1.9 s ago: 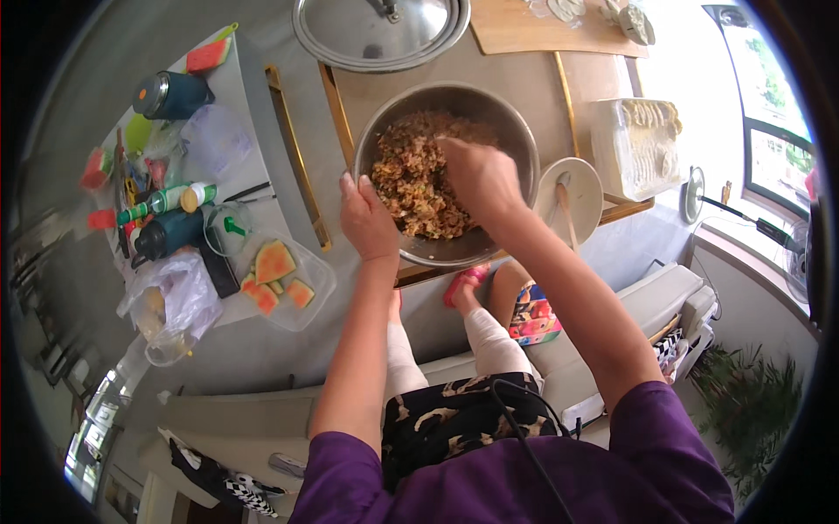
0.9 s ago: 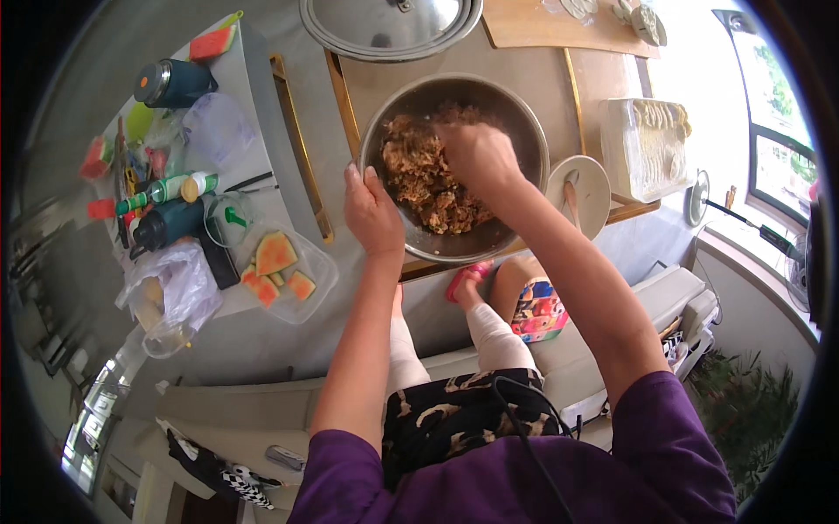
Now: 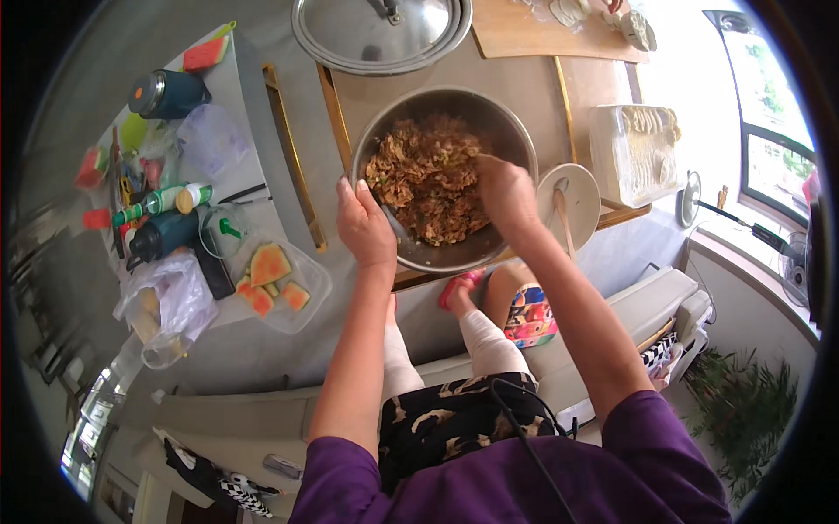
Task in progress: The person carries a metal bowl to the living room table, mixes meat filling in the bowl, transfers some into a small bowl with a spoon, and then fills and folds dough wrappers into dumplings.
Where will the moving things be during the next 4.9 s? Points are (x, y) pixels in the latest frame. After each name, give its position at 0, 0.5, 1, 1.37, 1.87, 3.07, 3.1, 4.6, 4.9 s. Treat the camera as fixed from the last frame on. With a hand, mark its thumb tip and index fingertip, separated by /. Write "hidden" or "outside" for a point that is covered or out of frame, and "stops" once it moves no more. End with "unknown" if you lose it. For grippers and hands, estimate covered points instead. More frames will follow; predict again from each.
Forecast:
metal mixing spoon: (465, 155) (444, 191) (453, 190) (422, 227) (491, 174) (495, 176) (490, 186) (439, 148) (450, 211)
right hand: (484, 169)/(482, 171) (467, 226)/(461, 222) (475, 208)/(470, 205) (445, 251)/(440, 241) (512, 196)/(513, 195) (515, 197)/(507, 189) (514, 203)/(508, 195) (458, 171)/(455, 170) (483, 242)/(466, 219)

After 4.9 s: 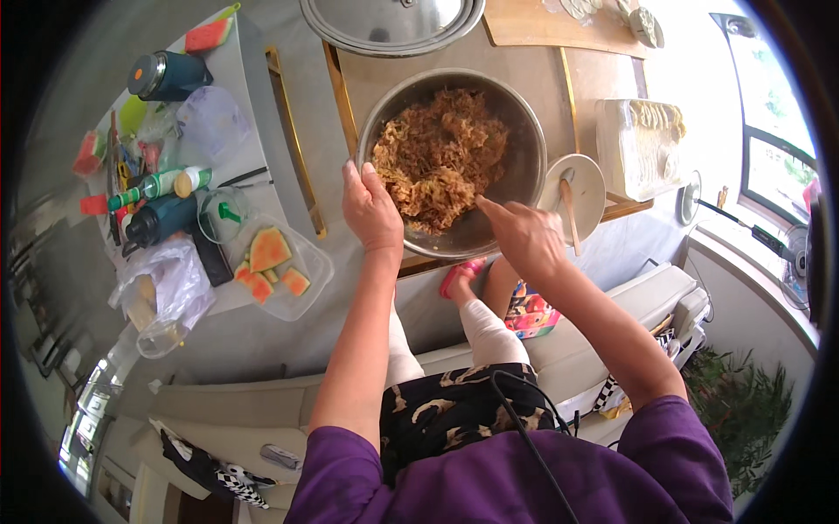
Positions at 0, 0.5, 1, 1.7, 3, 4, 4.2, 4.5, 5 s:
metal mixing spoon: (468, 194) (449, 142) (480, 125) (485, 120) (491, 143) (472, 175) (472, 156) (444, 210) (439, 147)
right hand: (499, 227)/(483, 203) (476, 166)/(470, 150) (518, 150)/(503, 135) (511, 139)/(506, 139) (520, 168)/(506, 152) (507, 184)/(489, 179) (498, 171)/(483, 165) (467, 228)/(459, 222) (474, 172)/(468, 167)

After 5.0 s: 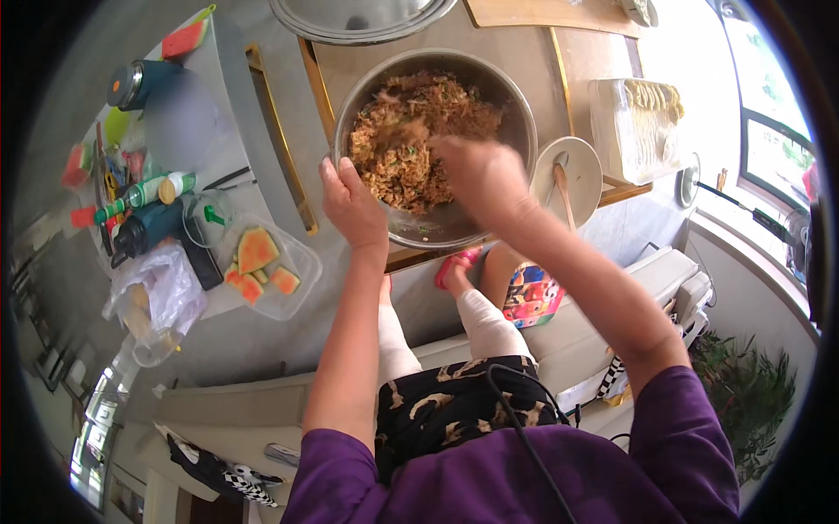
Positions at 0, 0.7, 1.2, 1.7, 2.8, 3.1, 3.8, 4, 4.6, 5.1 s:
metal mixing spoon: (419, 138) (431, 170) (470, 119) (468, 192) (509, 208) stops
small metal spoon: (560, 161) (560, 161) (560, 161) (560, 161) (560, 161) (560, 161) (559, 165) (555, 162) (529, 141) (444, 100)
wooden spatula: (565, 194) (565, 194) (565, 194) (565, 194) (571, 189) (588, 200) (609, 214) stops
left hand: (346, 157)/(329, 157) (340, 162)/(325, 157) (335, 160)/(321, 158) (325, 163)/(310, 155) (337, 257)/(338, 254) (365, 267)/(356, 260) (377, 277)/(369, 270) (372, 277)/(365, 271) (364, 275)/(359, 269) (347, 278)/(345, 271)
right hand: (454, 162)/(448, 157) (465, 198)/(449, 171) (501, 145)/(496, 139) (477, 219)/(485, 204) (559, 214)/(559, 202) (576, 220)/(573, 211) (550, 185)/(552, 184) (546, 184)/(551, 181) (551, 163)/(545, 154) (472, 120)/(473, 121)

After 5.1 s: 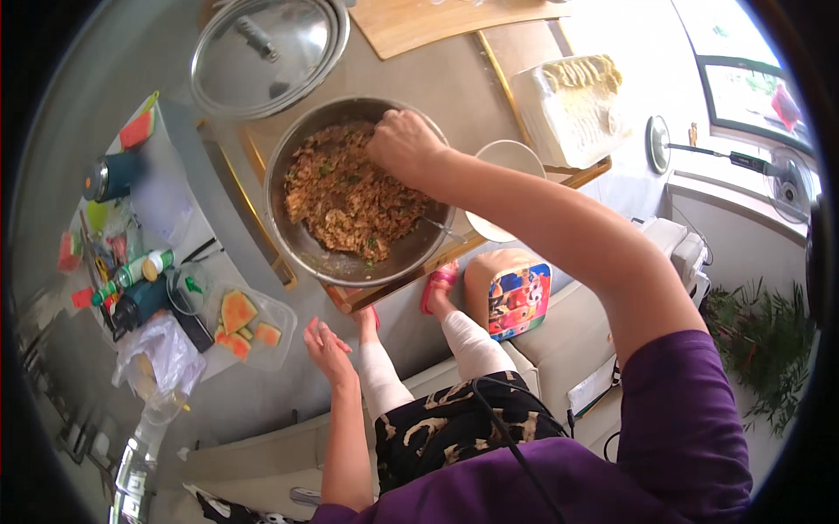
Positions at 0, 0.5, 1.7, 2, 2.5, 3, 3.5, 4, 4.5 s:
large metal bowl of meat filling: (361, 191) (361, 191) (361, 191) (361, 191) (361, 191) (367, 194) (495, 151) (471, 160) (471, 160)
small metal spoon: (364, 141) hidden hidden hidden (522, 111) stops
wooden spatula: (550, 209) (550, 209) (550, 209) (550, 209) (550, 209) (550, 209) (550, 209) (550, 209) (400, 237)
small white bowl: (506, 183) (506, 183) (506, 183) (506, 183) (506, 190) (565, 154) (464, 109) (375, 237) (373, 240)
left hand: (320, 323)/(318, 317) (319, 313)/(323, 308) (283, 324)/(285, 322) (303, 317)/(303, 316) (254, 230)/(248, 236) (261, 212)/(265, 206) (367, 211)/(351, 203) (322, 298)/(318, 276) (346, 292)/(324, 273)
right hand: (393, 154)/(396, 154) (466, 155)/(464, 157) (581, 215)/(571, 214) (522, 201)/(523, 194) (515, 201)/(506, 201) (574, 177)/(557, 181) (494, 145)/(476, 152) (416, 232)/(413, 231) (436, 262)/(449, 282)

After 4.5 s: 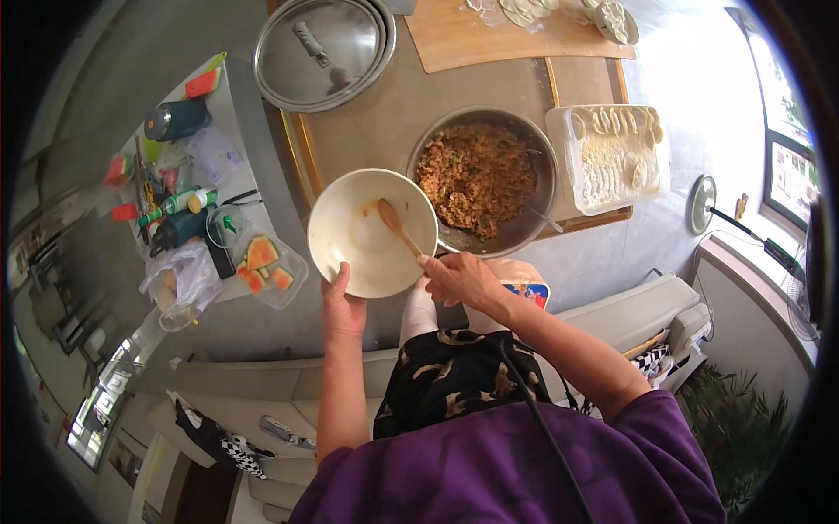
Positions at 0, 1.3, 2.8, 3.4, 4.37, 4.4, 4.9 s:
metal mixing spoon: (541, 216) (528, 202) (456, 187) (455, 183) (466, 181) (462, 182) (444, 196)
wooden spatula: (401, 232) (353, 288) (351, 274) (345, 262) (335, 264) (334, 262) (342, 236)
small white bowl: (372, 233) (362, 245) (360, 230) (354, 216) (346, 217) (345, 217) (360, 197)
left hand: (347, 264)/(336, 243) (357, 278)/(333, 257) (355, 266)/(329, 244) (346, 255)/(323, 233) (338, 254)/(315, 232) (336, 252)/(314, 232) (347, 229)/(326, 206)
right hand: (424, 260)/(434, 279) (531, 216)/(530, 210) (462, 195)/(462, 192) (469, 199)/(465, 197) (481, 198)/(481, 194) (476, 197)/(476, 194) (453, 207)/(449, 204)

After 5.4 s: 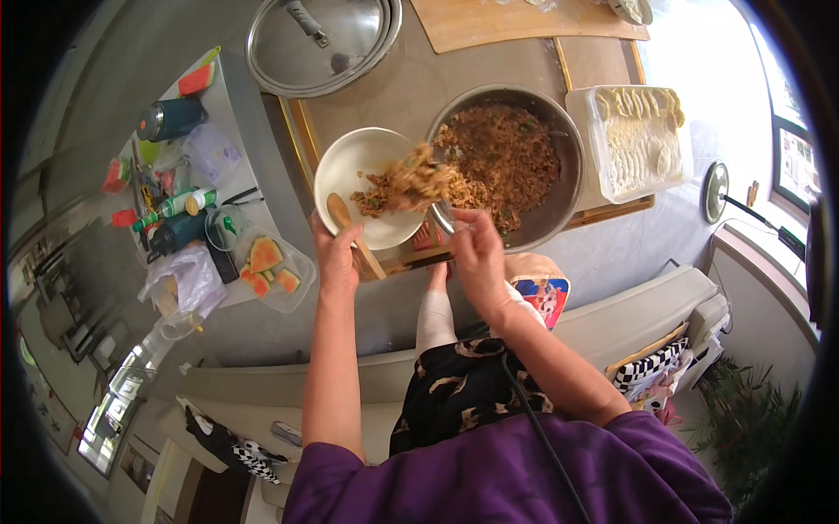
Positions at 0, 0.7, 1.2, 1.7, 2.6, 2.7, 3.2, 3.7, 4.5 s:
metal mixing spoon: (438, 204) (502, 181) (468, 213) (464, 214) (498, 195) (481, 205) (453, 212) (476, 171) (463, 210)
wooden spatula: (353, 233) (360, 247) (360, 249) (356, 242) (360, 247) stops
left hand: (358, 225)/(334, 198) (365, 240)/(339, 214) (364, 241)/(339, 215) (362, 235)/(337, 207) (366, 238)/(339, 212) stops
right hand: (456, 224)/(453, 215) (503, 209)/(501, 202) (477, 225)/(475, 220) (473, 226)/(469, 221) (503, 219)/(502, 213) (488, 225)/(487, 218) (466, 237)/(463, 227) (490, 209)/(487, 190) (476, 231)/(473, 222)

